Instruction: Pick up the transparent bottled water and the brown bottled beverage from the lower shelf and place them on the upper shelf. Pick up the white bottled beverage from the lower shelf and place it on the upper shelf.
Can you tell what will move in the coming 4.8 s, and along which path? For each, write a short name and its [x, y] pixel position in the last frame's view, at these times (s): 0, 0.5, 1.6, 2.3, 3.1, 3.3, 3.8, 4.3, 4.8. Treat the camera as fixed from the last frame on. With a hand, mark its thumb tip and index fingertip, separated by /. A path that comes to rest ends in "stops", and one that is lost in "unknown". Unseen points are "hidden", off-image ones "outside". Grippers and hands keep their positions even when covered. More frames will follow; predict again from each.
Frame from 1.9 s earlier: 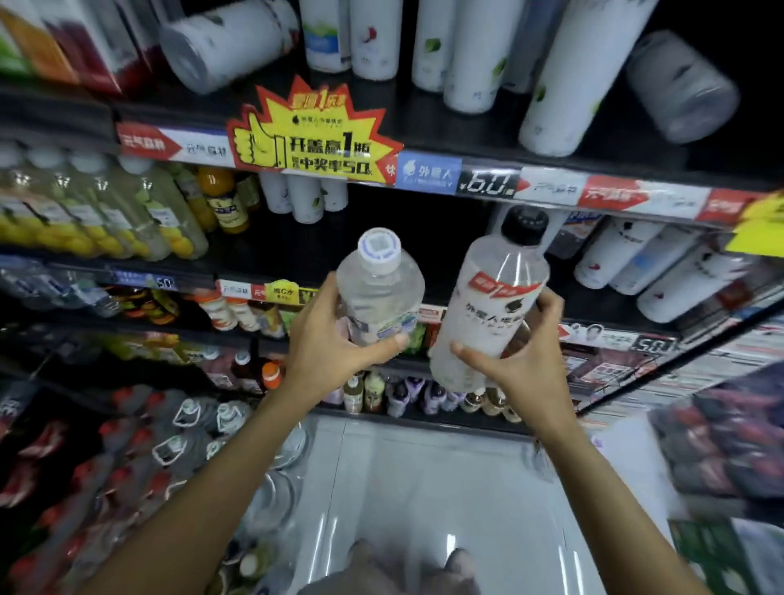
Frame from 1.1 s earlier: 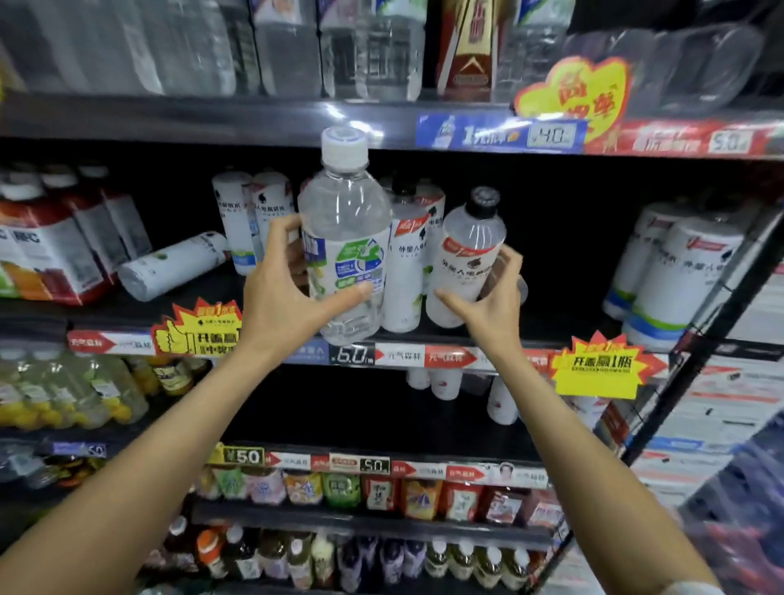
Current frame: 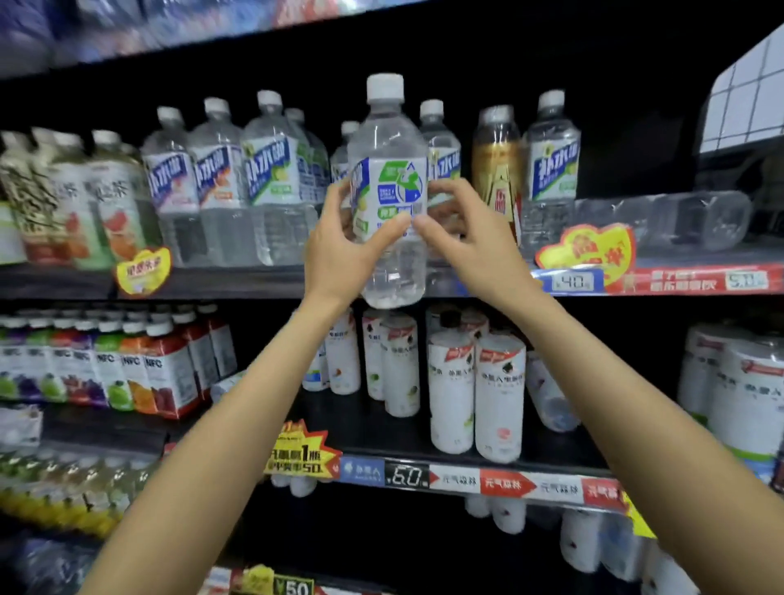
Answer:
clear water bottle with green and blue label: [388, 196] [360, 183] hidden hidden hidden hidden hidden hidden hidden
white drink bottle with black cap: [577, 529] [577, 529] [577, 529] [577, 529] [579, 521] [581, 541] outside [577, 382] [552, 382]
white drink bottle with black cap: [659, 572] [659, 572] [659, 572] [659, 572] [658, 558] [661, 571] outside [730, 423] [630, 379]
left hand: [408, 214]/[364, 181] [385, 181]/[338, 174] [366, 444]/[366, 446] [564, 575]/[551, 539] [610, 562]/[561, 507] [624, 587]/[574, 528] outside/[580, 576] [648, 437]/[584, 373] [610, 393]/[549, 353]
right hand: [413, 215]/[420, 188] [385, 198]/[391, 162] [397, 447]/[395, 437] outside/[650, 593] [628, 581]/[665, 554] [626, 592]/[672, 564] outside [710, 465]/outside [624, 400]/[670, 368]

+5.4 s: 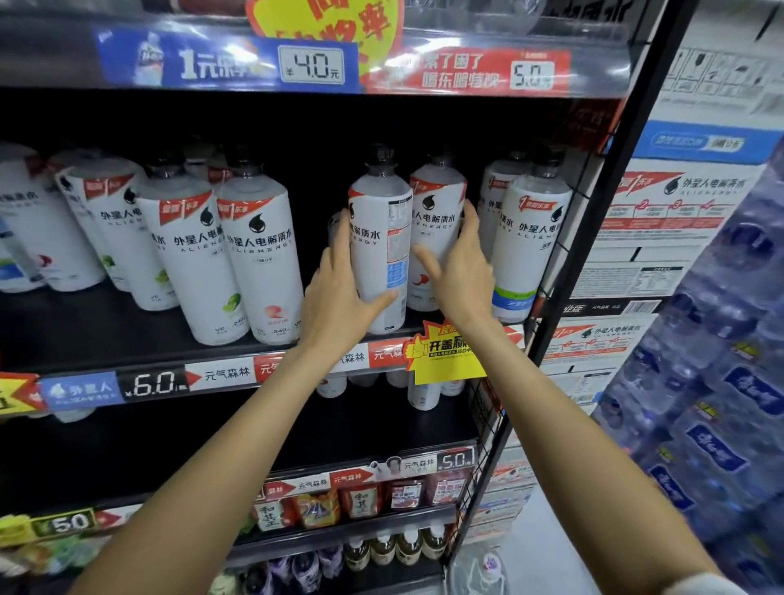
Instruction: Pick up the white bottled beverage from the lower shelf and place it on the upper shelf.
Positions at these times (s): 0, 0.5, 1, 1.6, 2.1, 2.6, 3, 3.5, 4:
white drink bottle with black cap: [381, 245] [408, 245] [452, 226] stops
white drink bottle with black cap: [435, 231] [418, 209] stops
white drink bottle with black cap: [424, 395] [424, 395] [424, 395] [424, 395] [424, 395] [430, 366] [375, 383] [377, 396] [282, 436]
white drink bottle with black cap: [453, 388] [453, 388] [453, 388] [453, 388] [453, 388] [455, 371] [455, 354] [414, 439] [498, 468]
left hand: [396, 290]/[342, 208] [419, 285]/[370, 209] [450, 257]/[407, 197] [402, 368]/[400, 352] [383, 433]/[371, 397] [446, 373]/[409, 334] [394, 391]/[357, 352] [394, 425]/[360, 381] [338, 483]/[266, 424]
right hand: [412, 239]/[466, 198] [450, 241]/[458, 215] [457, 244]/[478, 197] [447, 385]/[435, 363] [424, 422]/[436, 392] [453, 364]/[475, 335] [440, 345]/[485, 331] [404, 433]/[422, 403] [444, 495]/[501, 403]

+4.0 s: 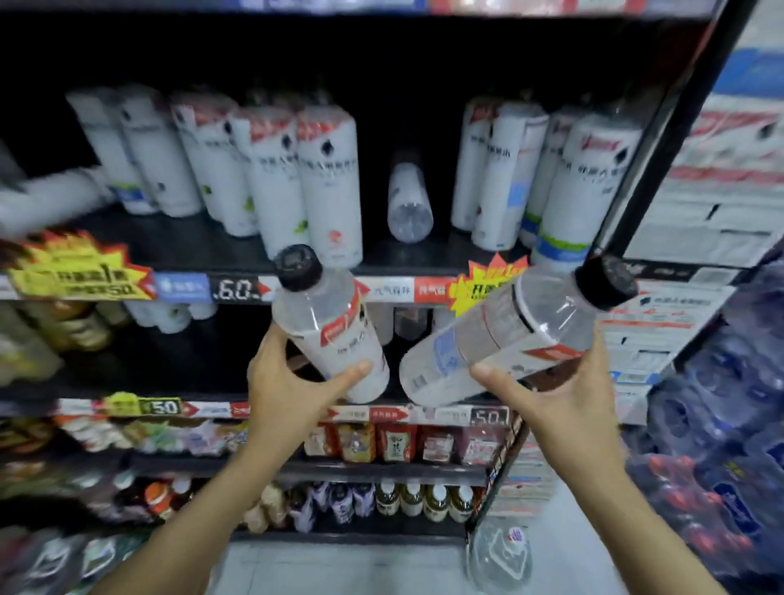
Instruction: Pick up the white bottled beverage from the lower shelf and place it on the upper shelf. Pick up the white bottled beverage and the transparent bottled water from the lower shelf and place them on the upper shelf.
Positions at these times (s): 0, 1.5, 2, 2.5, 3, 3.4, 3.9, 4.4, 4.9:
white drink bottle with black cap: [331, 182] [331, 182] [351, 184] [390, 150] [388, 165] stops
white drink bottle with black cap: [331, 329] [298, 204] [302, 206] [358, 191] [358, 176] [347, 181] stops
white drink bottle with black cap: [508, 334] [364, 161] [356, 128] hidden hidden hidden hidden hidden hidden
white drink bottle with black cap: [379, 319] [379, 319] [379, 319] [379, 319] [379, 319] [379, 319] [379, 319] [378, 302] [382, 319]
left hand: [372, 368]/[318, 317] [318, 204]/[266, 165] [315, 212]/[265, 170] [364, 192]/[306, 136] [352, 187]/[303, 134] [324, 239]/[328, 217] [382, 368]/[377, 338] [400, 313]/[357, 284] [392, 331]/[362, 295]
right hand: [462, 378]/[527, 310] [354, 185]/[380, 149] [317, 203]/[352, 157] [363, 185]/[378, 153] [356, 207]/[369, 152] [388, 278]/[380, 232] [437, 384]/[440, 358] [433, 311]/[477, 295] [430, 318]/[470, 301]

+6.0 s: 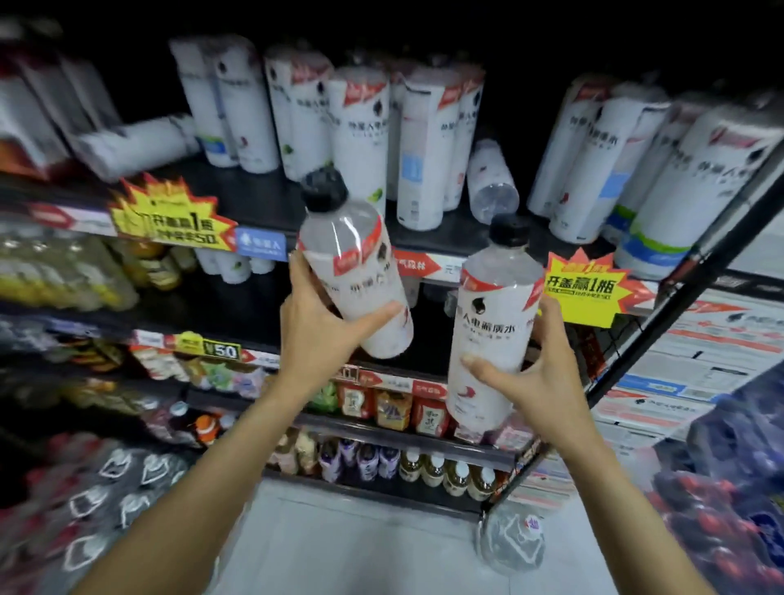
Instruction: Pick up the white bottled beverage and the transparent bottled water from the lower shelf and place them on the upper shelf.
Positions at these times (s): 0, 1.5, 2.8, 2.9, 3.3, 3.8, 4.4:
white drink bottle with black cap: [355, 270] [257, 121] [284, 133] stops
white drink bottle with black cap: [494, 329] [328, 144] [328, 144] [328, 144] hidden hidden hidden
white drink bottle with black cap: [405, 289] [405, 289] [405, 289] [405, 289] [405, 289] [408, 271] [405, 310]
clear water bottle with orange and blue label: [462, 299] [462, 299] [462, 299] [462, 299] [462, 299] [468, 282] [452, 326]
left hand: [396, 312]/[336, 251] [318, 180]/[236, 87] [380, 293]/[390, 289] [390, 322]/[399, 314] [407, 316]/[386, 291] [423, 277]/[392, 245] [420, 333]/[392, 291]
right hand: [464, 363]/[505, 296] [331, 171]/[354, 121] [427, 317]/[426, 310] [439, 345]/[439, 337] [440, 346]/[442, 326] [446, 296]/[490, 274] [433, 347]/[470, 312]

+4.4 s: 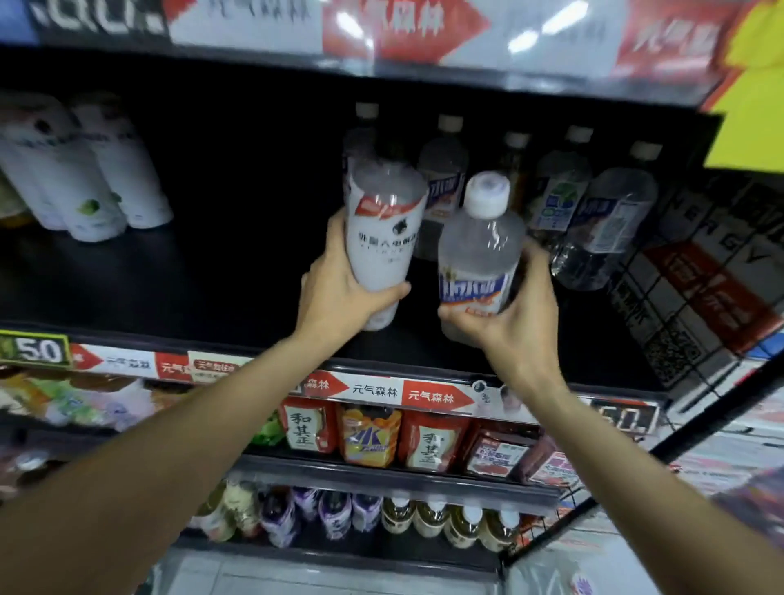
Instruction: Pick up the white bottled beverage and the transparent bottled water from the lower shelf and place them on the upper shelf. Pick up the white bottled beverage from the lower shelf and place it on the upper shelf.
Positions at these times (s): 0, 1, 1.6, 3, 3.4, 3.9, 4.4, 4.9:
white drink bottle with black cap: [382, 239] hidden outside outside stops

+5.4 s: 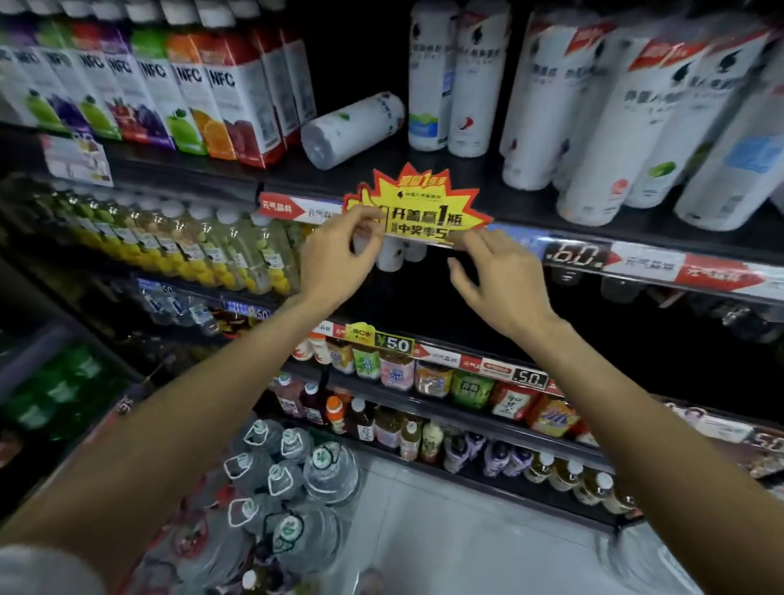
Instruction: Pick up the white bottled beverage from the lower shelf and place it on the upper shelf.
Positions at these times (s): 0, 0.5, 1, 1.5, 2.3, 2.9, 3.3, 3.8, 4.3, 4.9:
white drink bottle with lime picture: [390, 254] [390, 254] [386, 237] [378, 254] [326, 286] [378, 56] [415, 86] [420, 86] [409, 72] hidden
white drink bottle with lime picture: [415, 250] [415, 250] [413, 227] [411, 247] [392, 309] [561, 70] [480, 76] [464, 82] [460, 73] hidden
left hand: [377, 226]/[381, 216] [381, 266]/[365, 247] [401, 246]/[370, 216] [399, 258]/[368, 228] [360, 326]/[326, 262] [409, 115]/[365, 60] [440, 108]/[403, 71] [431, 132]/[403, 75] [393, 139]/[385, 98] [323, 303]/[322, 288]
right hand: [454, 258]/[454, 244] [405, 269]/[414, 241] [403, 231]/[443, 203] [400, 248]/[428, 225] [380, 340]/[428, 286] [492, 125]/[562, 80] [449, 102]/[526, 60] [452, 105]/[524, 33] [447, 154]/[445, 126] [384, 304]/[381, 293]

